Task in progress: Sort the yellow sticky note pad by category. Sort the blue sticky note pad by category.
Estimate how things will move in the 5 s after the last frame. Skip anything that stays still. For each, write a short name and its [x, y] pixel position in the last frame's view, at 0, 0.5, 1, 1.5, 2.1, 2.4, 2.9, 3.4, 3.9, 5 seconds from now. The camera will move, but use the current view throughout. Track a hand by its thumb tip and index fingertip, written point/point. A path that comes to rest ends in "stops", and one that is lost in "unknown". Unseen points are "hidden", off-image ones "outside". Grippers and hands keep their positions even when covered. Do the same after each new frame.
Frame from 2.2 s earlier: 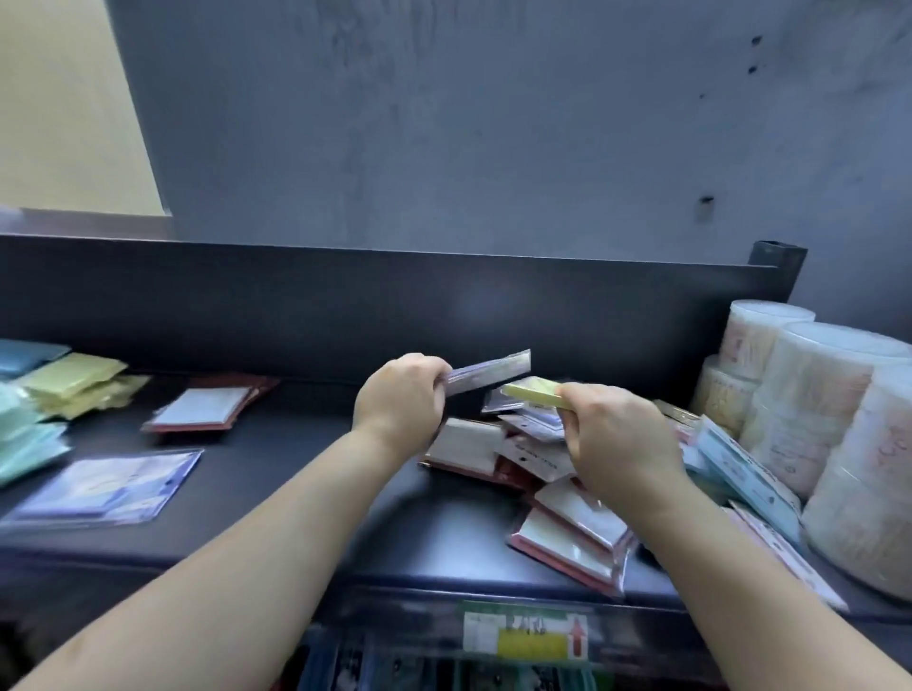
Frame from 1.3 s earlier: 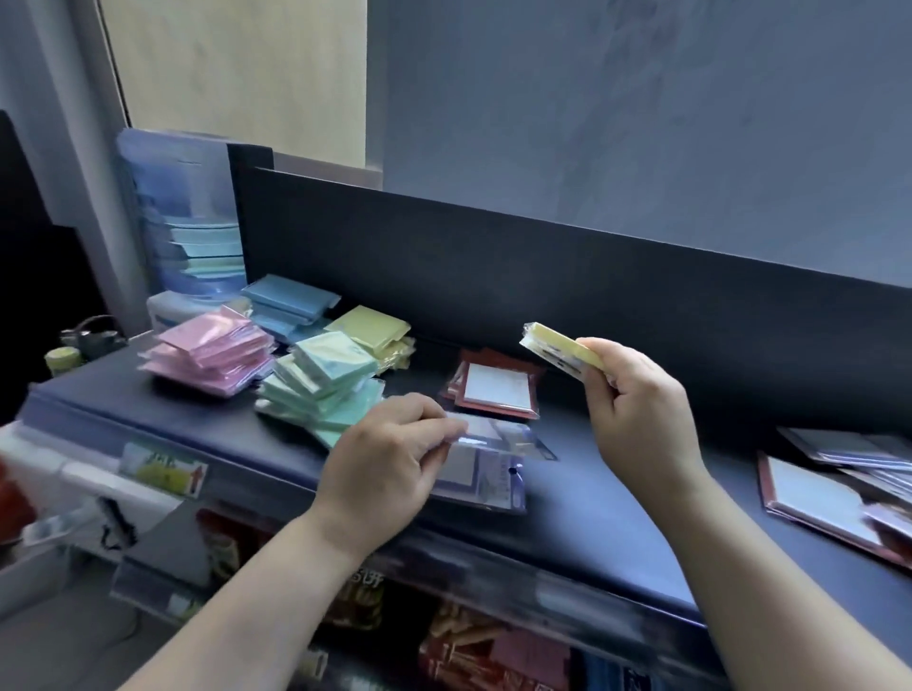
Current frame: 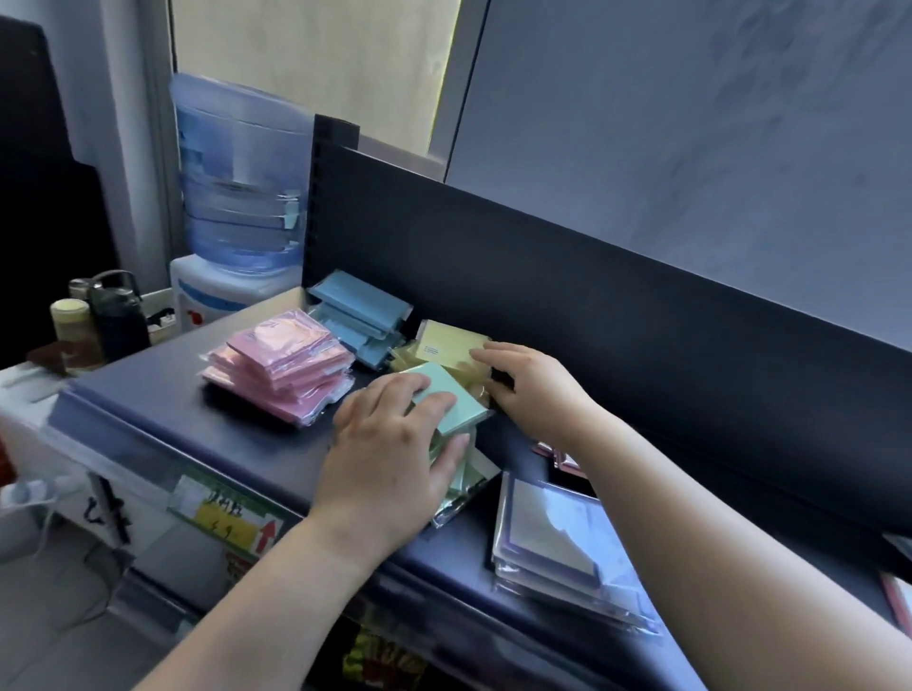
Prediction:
purple-bordered sticky note pad: outside outside outside outside outside outside [790, 507] [568, 515] [556, 516] [556, 516]
blue sticky note pad: hidden hidden outside outside outside outside outside [690, 466] [560, 388] [362, 296]
left hand: [457, 438]/[442, 414] [679, 507]/[646, 468] outside outside outside outside [799, 557]/[812, 532] [525, 542]/[568, 520] [422, 409]/[436, 392] [402, 411]/[395, 387]
right hand: [488, 381]/[469, 349] [702, 485]/[690, 431] outside outside outside outside outside [739, 483]/[724, 447] [599, 396]/[594, 371] [405, 297]/[385, 288]

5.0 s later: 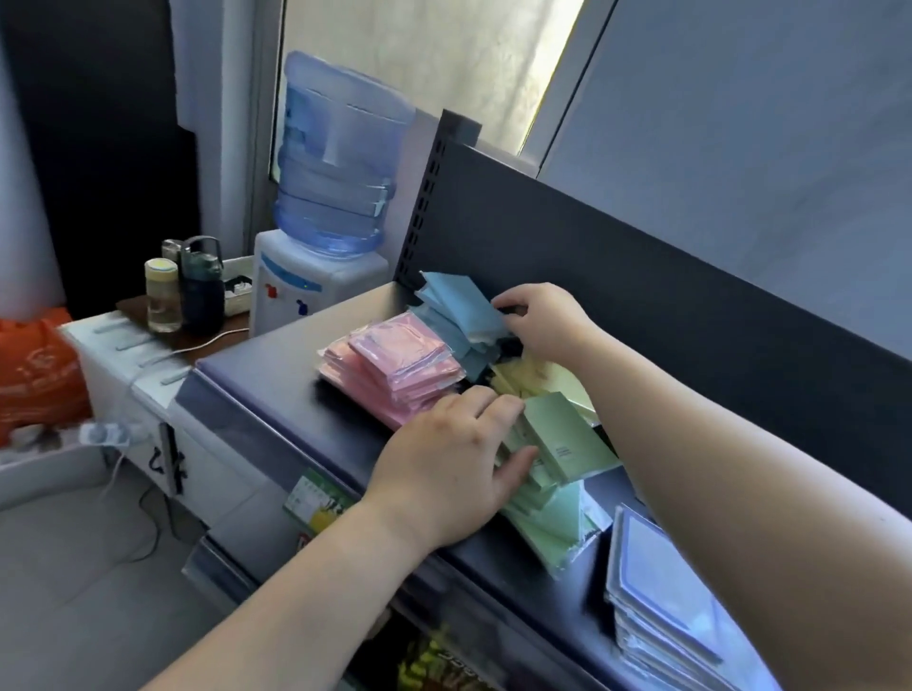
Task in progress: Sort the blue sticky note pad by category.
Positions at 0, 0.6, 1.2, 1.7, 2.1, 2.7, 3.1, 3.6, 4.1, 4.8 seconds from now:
purple-bordered sticky note pad: outside outside outside outside outside outside outside [712, 595] [705, 621] [705, 621]
blue sticky note pad: outside outside outside outside outside outside outside [887, 576] [697, 473] [466, 285]
left hand: [529, 446]/[512, 414] [745, 539]/[704, 470] outside outside outside outside outside [695, 583]/[672, 544] [694, 522]/[669, 482] [447, 278]/[460, 287]
right hand: [514, 313]/[492, 300] [762, 488]/[750, 447] outside outside outside outside outside outside [767, 507]/[757, 486] [610, 411]/[608, 378]

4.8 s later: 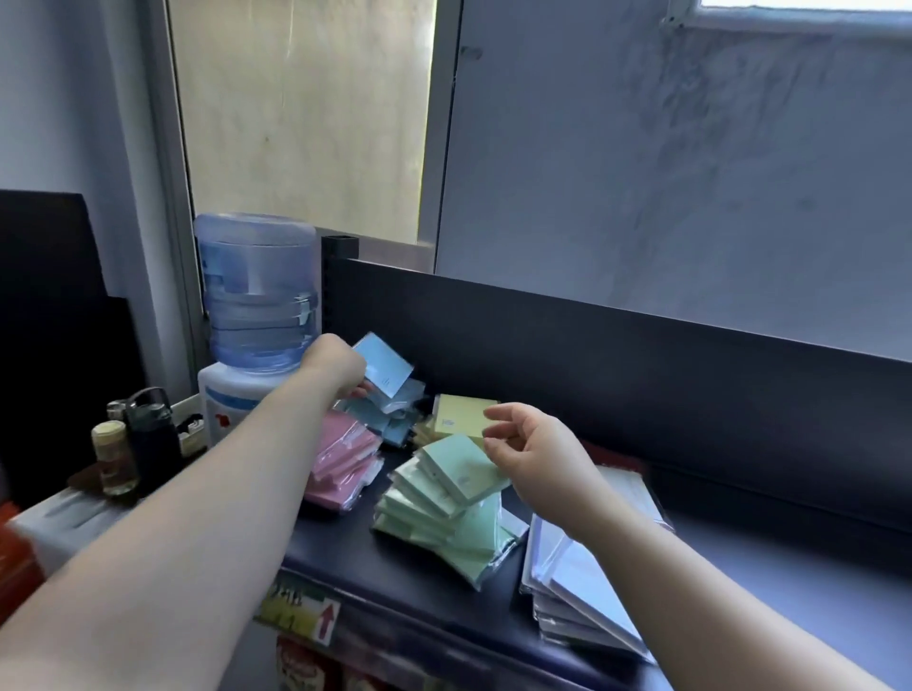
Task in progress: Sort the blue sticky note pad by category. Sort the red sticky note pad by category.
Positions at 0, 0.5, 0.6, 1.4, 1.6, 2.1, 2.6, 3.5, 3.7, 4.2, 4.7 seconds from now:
blue sticky note pad: [380, 365] [366, 377] [366, 377] [366, 377] [366, 377] [366, 377] [366, 377] [366, 377] [366, 377] [366, 377] hidden
blue sticky note pad: outside outside outside outside outside outside outside outside [829, 521] [513, 412] [362, 377]
red-bordered sticky note pad: hidden hidden hidden hidden outside outside outside [799, 577] stops
left hand: [350, 366]/[361, 371] [450, 360]/[428, 335] [507, 373]/[488, 346] outside outside outside outside [748, 461]/[732, 425] [728, 464]/[731, 430] [445, 443]/[437, 398] [409, 473]/[395, 441]
right hand: [486, 434]/[483, 408] [524, 449]/[522, 410] [563, 458]/[558, 416] outside outside outside outside outside [847, 508]/[839, 491] [530, 414]/[503, 401] [378, 369]/[352, 357]

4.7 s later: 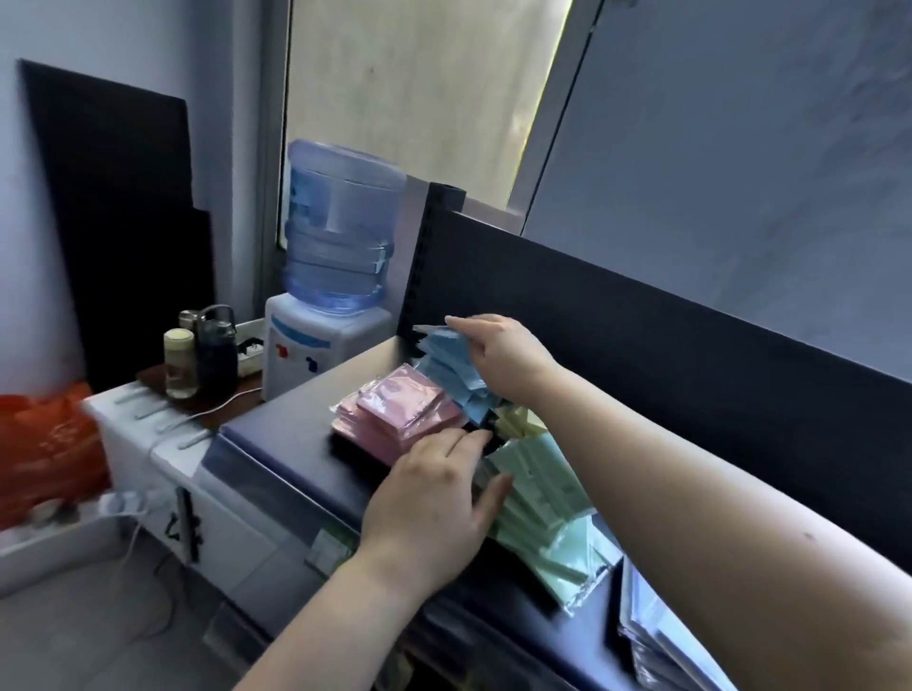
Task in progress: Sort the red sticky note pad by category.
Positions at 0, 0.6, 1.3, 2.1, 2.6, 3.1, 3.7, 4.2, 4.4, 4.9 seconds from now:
dark red and white sticky note pad: outside outside outside outside outside outside [733, 511] [725, 529] stops
left hand: [515, 470]/[487, 425] [584, 446]/[573, 407] outside outside outside outside [727, 509]/[713, 469] [854, 568]/[818, 495] outside outside
right hand: [473, 340]/[445, 321] [597, 405]/[569, 369] outside outside outside outside outside outside outside outside

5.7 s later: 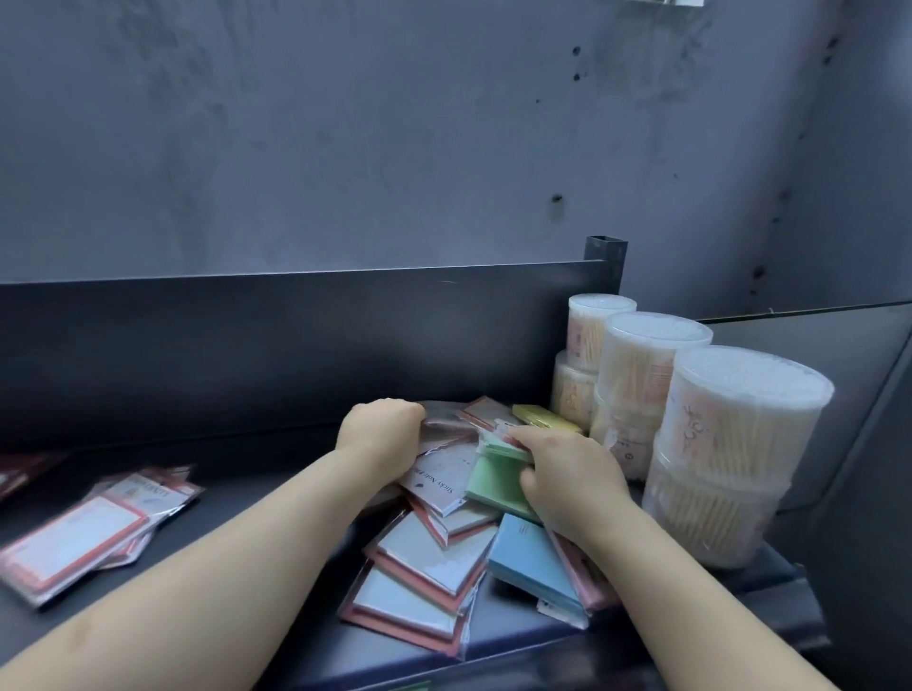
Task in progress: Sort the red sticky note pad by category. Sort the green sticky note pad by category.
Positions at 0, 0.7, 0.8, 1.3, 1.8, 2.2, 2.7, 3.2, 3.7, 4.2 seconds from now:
red-bordered sticky note pad: [442, 422] [199, 432] [163, 445] outside [14, 549] stops
green sticky note pad: [506, 446] [399, 410] [369, 415] [137, 456] outside outside outside outside stops
pink sticky note pad: hidden [396, 439] [358, 430] stops
left hand: [402, 422]/[413, 428] [131, 387]/[134, 396] [93, 401]/[95, 413] outside outside/[3, 417] outside outside outside [266, 486]/[289, 453] [357, 457]/[348, 415]
right hand: [531, 458]/[500, 431] [400, 413]/[375, 391] [362, 416]/[346, 400] [108, 462]/[95, 459] outside outside outside outside [338, 501]/[351, 469] [485, 510]/[494, 436]

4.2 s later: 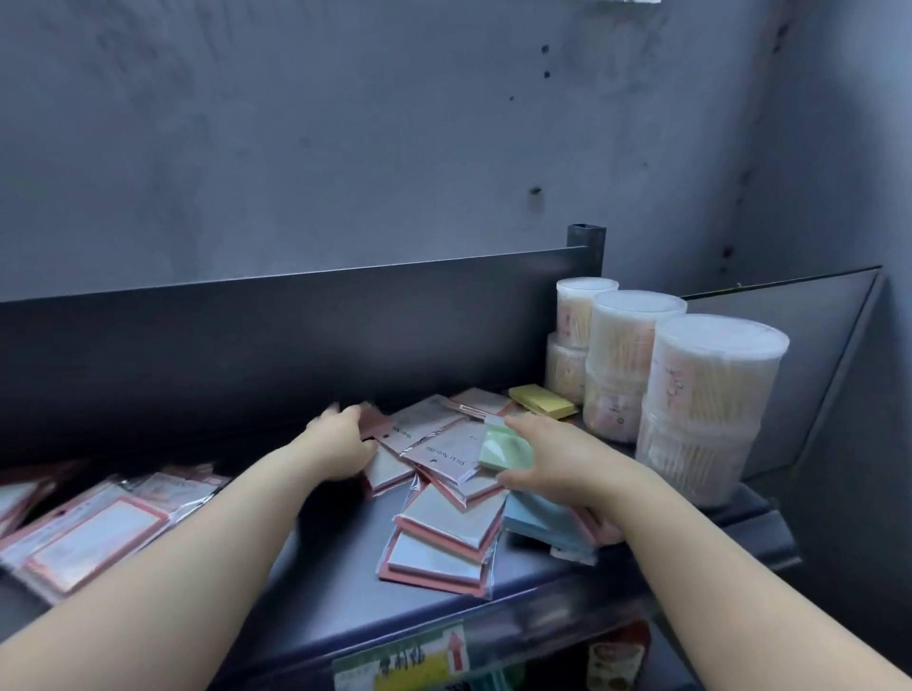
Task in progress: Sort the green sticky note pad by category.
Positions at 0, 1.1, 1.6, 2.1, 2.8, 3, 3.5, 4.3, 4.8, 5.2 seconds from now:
pink sticky note pad: [370, 422] [122, 444] outside outside outside stops
green sticky note pad: [506, 446] [244, 429] outside outside outside stops
red-bordered sticky note pad: [452, 450] [452, 450] [452, 450] [452, 450] [452, 450] [452, 450] [452, 450] [486, 437] [431, 396] [366, 407]
red-bordered sticky note pad: hidden hidden hidden hidden hidden hidden [530, 447] [530, 447] [511, 447] [487, 426]
left hand: [371, 442]/[358, 405] [93, 457]/[116, 451] outside outside outside outside [323, 553]/[358, 497] [468, 459]/[448, 460] [397, 358]/[420, 363] [319, 392]/[335, 389]
right hand: [497, 475]/[499, 410] [250, 435]/[217, 428] outside outside outside outside [364, 562]/[383, 483] [535, 475]/[543, 431] [534, 468]/[506, 430] [505, 410]/[500, 413]

